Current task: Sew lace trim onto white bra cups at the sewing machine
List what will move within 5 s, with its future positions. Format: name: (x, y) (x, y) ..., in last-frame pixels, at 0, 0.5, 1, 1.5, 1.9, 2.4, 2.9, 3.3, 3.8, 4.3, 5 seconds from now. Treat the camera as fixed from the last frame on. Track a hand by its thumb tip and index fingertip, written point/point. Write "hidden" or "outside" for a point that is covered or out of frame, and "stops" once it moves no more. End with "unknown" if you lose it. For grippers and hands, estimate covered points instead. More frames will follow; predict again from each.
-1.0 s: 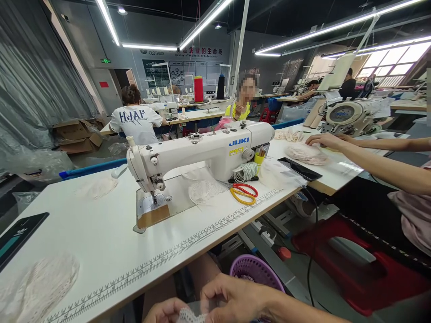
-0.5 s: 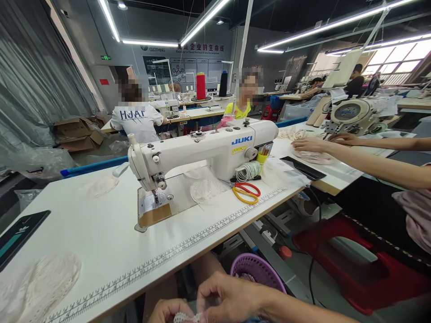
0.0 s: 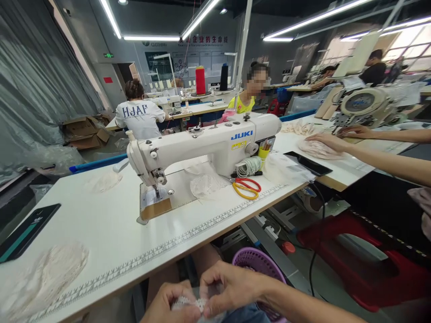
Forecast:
white lace and mesh bra cup: (195, 310) (198, 317) outside (171, 317) (165, 299) (143, 236) (151, 224) (149, 207) (150, 207) (146, 191) (146, 192)
left hand: (201, 309)/(198, 319) (199, 310)/(196, 306) outside/(197, 321) (182, 305)/(181, 302) (164, 276)/(166, 272) (147, 203)/(151, 206) (151, 209)/(156, 211) (146, 202)/(157, 194) (147, 199)/(159, 195) (153, 205)/(158, 207) (151, 209)/(156, 210)
right hand: outside/(205, 310) (218, 317)/(219, 314) (204, 288)/(190, 278) (182, 288)/(172, 300) (184, 276)/(177, 286) (160, 211)/(159, 219) (158, 210)/(156, 215) (160, 201)/(157, 202) (160, 199)/(156, 196) (161, 200)/(161, 202) (162, 199)/(161, 201)

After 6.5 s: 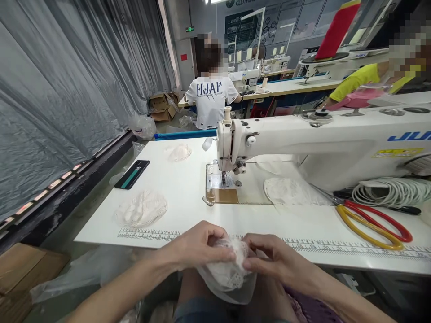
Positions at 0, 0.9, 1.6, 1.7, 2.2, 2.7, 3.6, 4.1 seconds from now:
white lace and mesh bra cup: (228, 267) outside outside outside outside (257, 320) (254, 312) (258, 317)
left hand: (240, 258)/(222, 255) outside outside outside/(257, 321) outside/(260, 313) outside/(257, 301) (250, 305)/(243, 302) (252, 299)/(238, 296)
right hand: (243, 260)/(245, 257) outside outside outside outside outside outside outside

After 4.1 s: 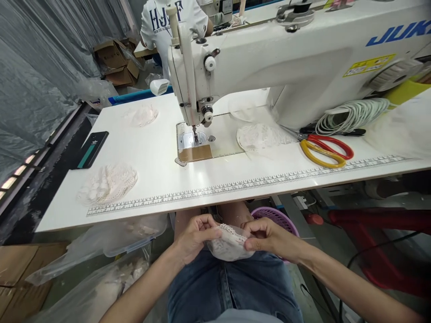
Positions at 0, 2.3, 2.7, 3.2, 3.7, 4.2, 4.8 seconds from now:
white lace and mesh bra cup: (230, 243) (226, 261) (212, 246) (209, 235) (173, 194) (185, 168) (188, 159)
left hand: (225, 232)/(214, 233) (211, 242)/(205, 244) (217, 246)/(214, 246) (218, 244)/(214, 238) (188, 166)/(185, 171) (193, 146)/(193, 148) (190, 138)/(189, 138)
right hand: (245, 247)/(247, 250) (269, 322)/(262, 283) (213, 259)/(218, 246) (215, 239)/(225, 238) (197, 178)/(213, 184) (207, 143)/(197, 152) (209, 148)/(199, 154)

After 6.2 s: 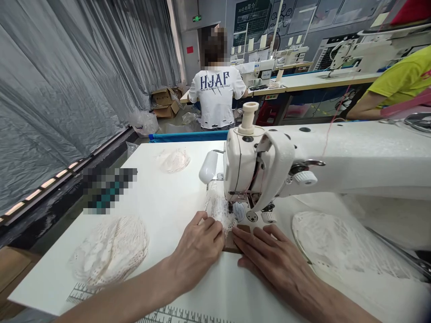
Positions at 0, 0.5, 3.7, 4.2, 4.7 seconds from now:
white lace and mesh bra cup: (218, 211) (219, 207) outside outside outside
right hand: (242, 250)/(232, 240) (241, 249)/(236, 247) outside outside outside

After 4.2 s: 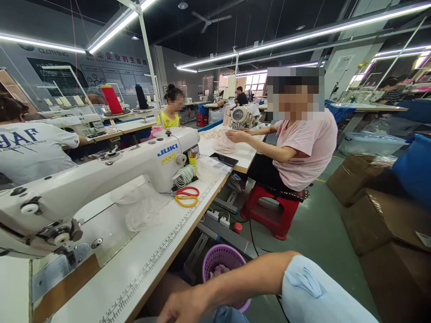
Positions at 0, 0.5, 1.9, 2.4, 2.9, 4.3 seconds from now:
white lace and mesh bra cup: outside outside outside outside outside (24, 312)
right hand: outside outside outside outside outside (83, 264)/(65, 282)

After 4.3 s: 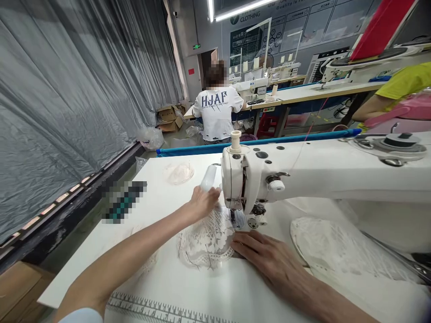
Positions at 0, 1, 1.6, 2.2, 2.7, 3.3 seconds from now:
white lace and mesh bra cup: (207, 239) (199, 233) (204, 212) (205, 210) (204, 210) (203, 206)
left hand: (218, 200)/(219, 207) (233, 238)/(234, 234) (230, 222)/(227, 229) (229, 229)/(237, 234) (232, 230)/(236, 234) (226, 223)/(234, 224)
right hand: (249, 250)/(231, 248) (256, 252)/(241, 254) (256, 246)/(236, 240) (252, 248)/(236, 242) (253, 247)/(238, 245) (250, 243)/(237, 241)

